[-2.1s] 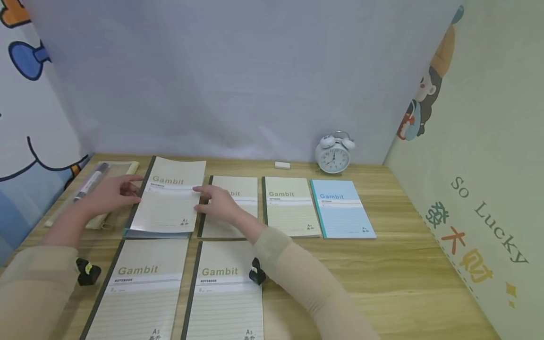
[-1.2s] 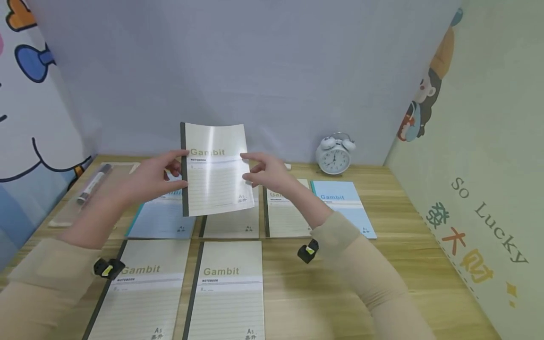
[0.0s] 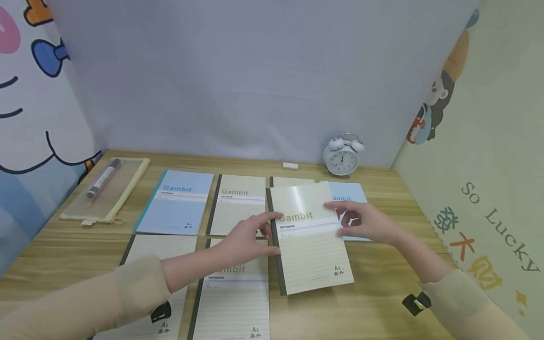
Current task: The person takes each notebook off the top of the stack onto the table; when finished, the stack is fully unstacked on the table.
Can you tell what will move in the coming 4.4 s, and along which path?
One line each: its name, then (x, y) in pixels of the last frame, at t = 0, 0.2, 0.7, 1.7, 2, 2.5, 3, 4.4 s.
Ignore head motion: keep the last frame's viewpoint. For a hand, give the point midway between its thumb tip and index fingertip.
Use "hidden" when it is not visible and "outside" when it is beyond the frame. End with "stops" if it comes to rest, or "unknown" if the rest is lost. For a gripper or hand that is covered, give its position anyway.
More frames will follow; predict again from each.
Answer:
cream Gambit notebook with dark spine: (309, 235) (313, 253) (311, 283) (312, 290) stops
left hand: (278, 228) (283, 242) (285, 269) (283, 273) (271, 247) (217, 199) (176, 187) (169, 193)
right hand: (323, 217) (327, 233) (324, 260) (320, 261) (309, 240) (274, 208) (229, 197) (200, 201)

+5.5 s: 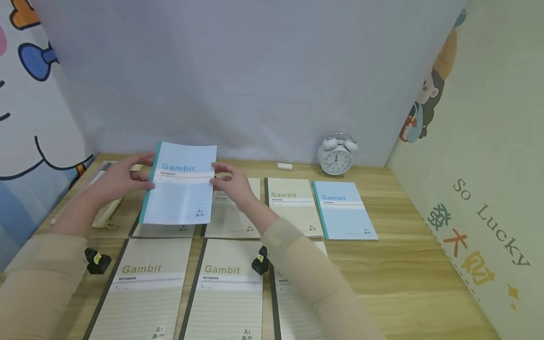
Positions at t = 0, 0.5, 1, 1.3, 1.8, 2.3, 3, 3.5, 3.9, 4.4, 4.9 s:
light blue Gambit notebook with teal spine: (180, 184) (206, 179) (247, 187) (275, 196) (315, 218) (355, 247) (378, 270) (372, 278) (370, 286) (366, 287) (365, 288)
left hand: (160, 167) (180, 162) (217, 175) (241, 184) (276, 201) (314, 227) (337, 245) (333, 253) (325, 258) (323, 259) (319, 253)
right hand: (211, 172) (232, 161) (271, 163) (294, 171) (330, 188) (365, 214) (382, 238) (374, 247) (371, 254) (366, 257) (365, 245)

